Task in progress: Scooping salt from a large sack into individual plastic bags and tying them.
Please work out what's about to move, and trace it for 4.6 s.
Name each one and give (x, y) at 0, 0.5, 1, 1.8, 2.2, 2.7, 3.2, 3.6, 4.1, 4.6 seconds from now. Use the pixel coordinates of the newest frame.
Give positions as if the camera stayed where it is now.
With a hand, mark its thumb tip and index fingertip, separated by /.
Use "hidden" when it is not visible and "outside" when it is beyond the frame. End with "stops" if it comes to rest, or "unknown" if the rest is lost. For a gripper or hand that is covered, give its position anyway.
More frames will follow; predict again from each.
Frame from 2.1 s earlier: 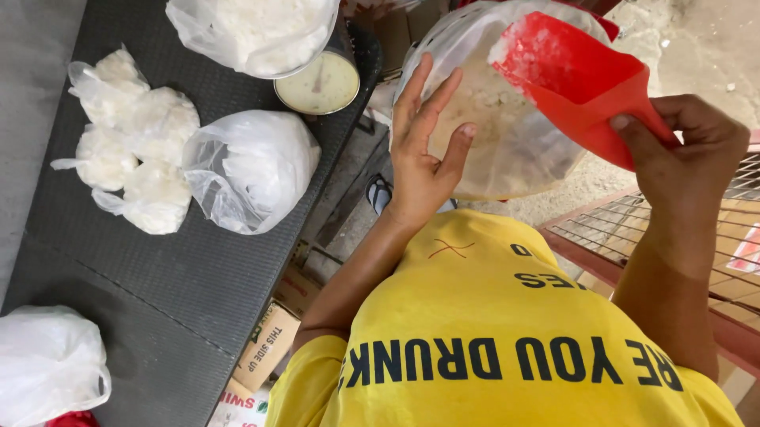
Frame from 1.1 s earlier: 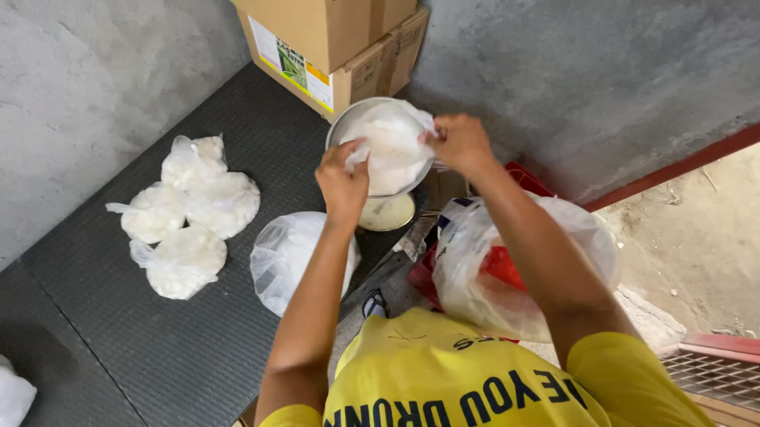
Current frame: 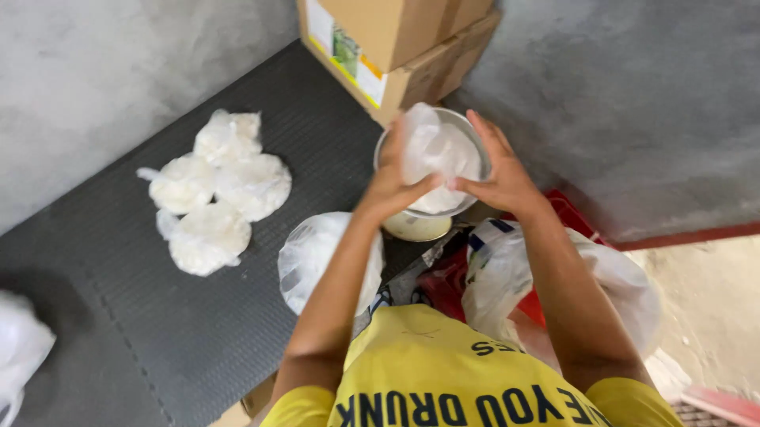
small plastic bag filled with salt: (435, 164) (425, 174) (416, 178) (438, 180) (434, 187) (440, 184) (438, 182) (437, 183) (438, 183) (432, 176)
left hand: (430, 176)/(396, 115) (421, 140)/(408, 120) (385, 131)/(392, 129) (430, 137)/(429, 135) (416, 126)/(439, 119) (427, 136)/(431, 137) (436, 135)/(436, 139) (444, 141)/(443, 141) (435, 139)/(436, 140) (407, 130)/(401, 133)
right hand: (456, 184)/(473, 114) (440, 146)/(440, 136) (467, 175)/(468, 168) (459, 123)/(453, 117) (443, 151)/(438, 142) (446, 142)/(442, 138) (447, 150)/(445, 143) (456, 156)/(452, 153) (441, 152)/(443, 136) (458, 197)/(455, 192)

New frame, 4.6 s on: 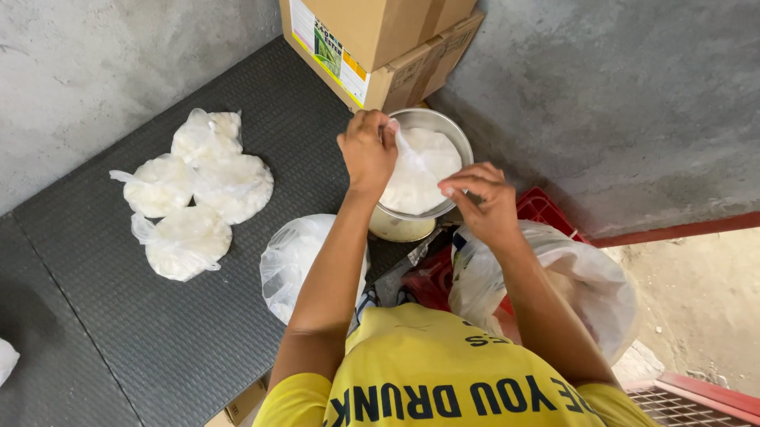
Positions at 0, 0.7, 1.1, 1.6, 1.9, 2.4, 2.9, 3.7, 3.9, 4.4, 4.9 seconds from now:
small plastic bag filled with salt: (419, 170) (421, 171) (416, 179) (418, 176) (418, 175) (414, 181) (414, 153) (252, 139) (259, 140) (237, 93) (241, 104)
left hand: (393, 125)/(387, 129) (398, 150)/(385, 117) (413, 219)/(405, 136) (410, 212)/(401, 140) (408, 211)/(401, 140) (409, 174)/(410, 162) (404, 131)/(397, 120) (241, 129)/(237, 124) (244, 125)/(241, 121) (246, 120)/(236, 97) (247, 155)/(240, 125)
right hand: (444, 191)/(442, 185) (442, 199)/(457, 159) (415, 200)/(411, 135) (414, 198)/(410, 140) (415, 195)/(410, 141) (425, 168)/(420, 155) (425, 125)/(418, 120) (262, 125)/(265, 118) (258, 121)/(261, 116) (255, 119)/(239, 96) (262, 156)/(252, 124)

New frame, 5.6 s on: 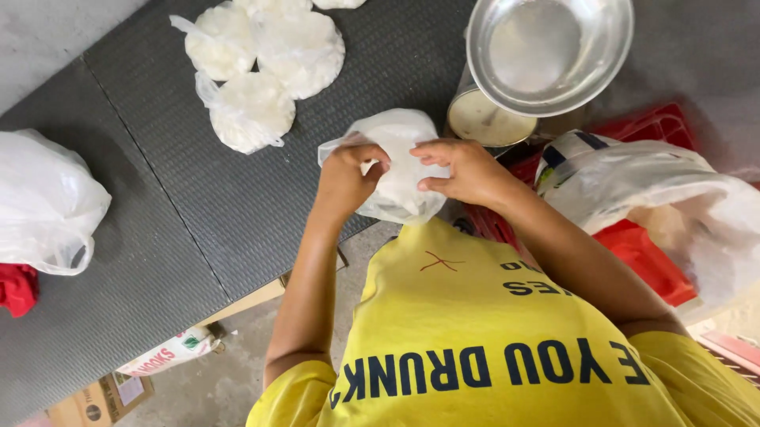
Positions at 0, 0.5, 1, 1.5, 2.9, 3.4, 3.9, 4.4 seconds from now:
thin translucent plastic bag: (398, 172) (431, 169) (562, 261) (685, 325) (592, 135) (557, 97) (565, 88) (557, 93)
left hand: (379, 163)/(381, 162) (324, 123)/(330, 129) (607, 361)/(617, 359) (621, 312)/(645, 256) (489, 114)/(494, 95) (451, 55)/(459, 40) (487, 105)/(507, 77) (482, 118)/(509, 67)
right hand: (420, 191)/(413, 153) (487, 153)/(488, 146) (596, 272)/(606, 244) (669, 329)/(723, 319) (705, 125)/(699, 112) (662, 122)/(680, 87) (596, 133)/(683, 54) (585, 139)/(623, 60)

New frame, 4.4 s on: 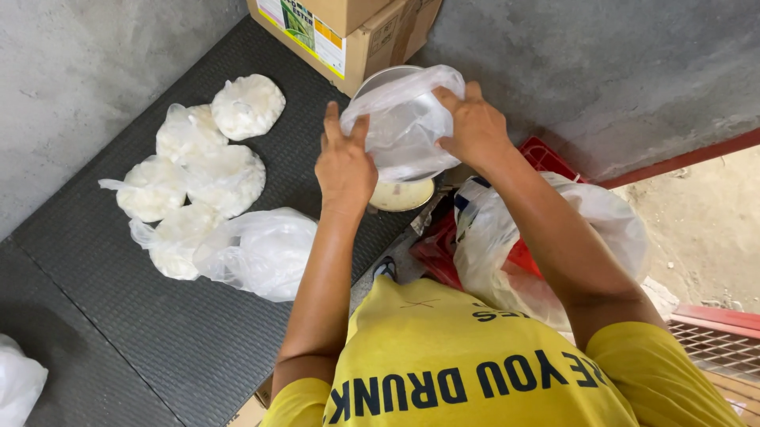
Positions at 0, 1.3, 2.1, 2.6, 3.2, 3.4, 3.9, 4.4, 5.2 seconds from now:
red plastic scoop: (524, 257) (524, 257) (569, 261) (569, 254) (530, 237) (524, 230) (539, 243) (567, 276) (439, 124)
thin translucent plastic bag: (401, 122) (452, 122) stops
left hand: (360, 155)/(362, 114) (461, 175)/(470, 146) (532, 248)/(528, 239) (527, 243)/(524, 237) (518, 244)/(516, 236) (517, 244)/(514, 238) (515, 246)/(510, 234) (523, 243)/(525, 221) (349, 162)/(345, 132)
right hand: (442, 149)/(439, 91) (525, 216)/(528, 187) (596, 278)/(613, 260) (594, 273)/(605, 267) (546, 255)/(556, 249) (541, 248)/(552, 242) (558, 260)/(570, 251) (617, 316)/(631, 312) (460, 143)/(483, 122)

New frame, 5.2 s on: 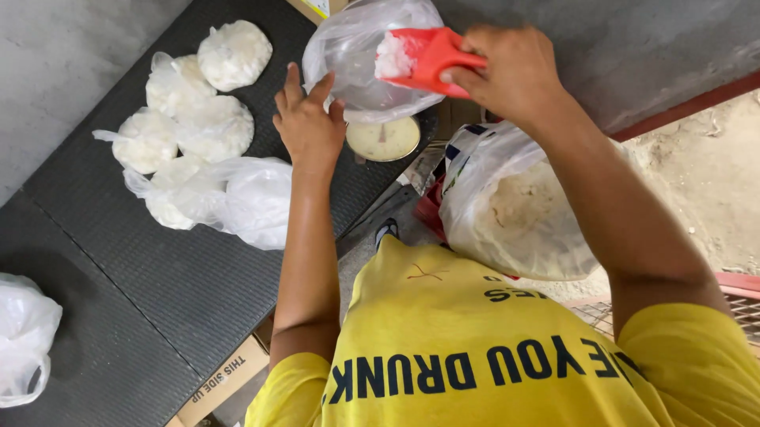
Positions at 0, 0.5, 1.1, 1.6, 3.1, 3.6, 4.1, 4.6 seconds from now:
red plastic scoop: (427, 62) (379, 60) (363, 53) (373, 44) (580, 133) (551, 190) (507, 176) (507, 177)
thin translucent plastic bag: (362, 62) (366, 63) (364, 67) (379, 72) (359, 48) stops
left hand: (338, 109)/(330, 76) (338, 99)/(329, 64) (339, 98)/(332, 62) (348, 100)/(335, 60) (445, 138)/(444, 103) (481, 200)/(489, 163) (462, 193)/(488, 159) (465, 198)/(485, 161)
right hand: (444, 77)/(468, 53) (405, 68)/(411, 59) (401, 70)/(408, 66) (413, 57)/(419, 52) (623, 158)/(633, 157) (563, 205)/(585, 198) (512, 191)/(521, 175) (508, 193)/(516, 179)

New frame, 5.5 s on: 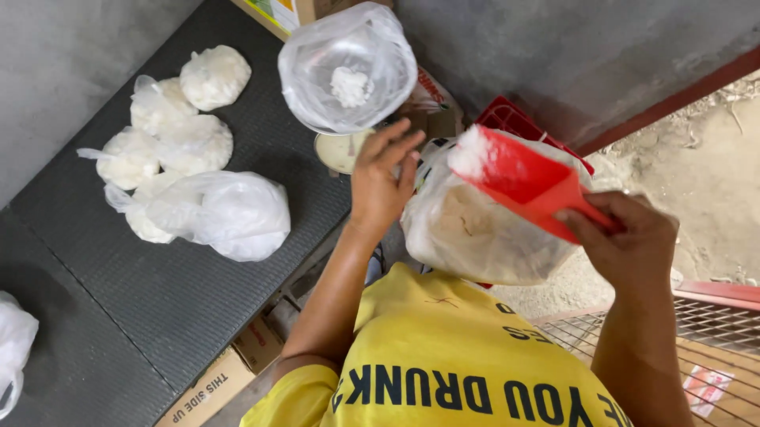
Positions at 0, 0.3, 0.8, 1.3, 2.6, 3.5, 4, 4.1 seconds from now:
red plastic scoop: (525, 180) (421, 69) (340, 55) (359, 52) (395, 48) (517, 184) (504, 180) (503, 181)
thin translucent plastic bag: (347, 69) (347, 69) (348, 64) (353, 64) (343, 68) (396, 53) stops
left hand: (410, 155)/(418, 133) (326, 109)/(312, 72) (329, 93)/(312, 63) (325, 95)/(306, 64) (338, 99)/(299, 56) (459, 188)/(485, 164) stops
right hand: (564, 212)/(584, 197) (454, 95)/(478, 77) (358, 66)/(366, 50) (383, 43)/(385, 42) (434, 57)/(452, 43) (523, 199)/(533, 195) (518, 194)/(517, 193) (515, 197)/(517, 195)

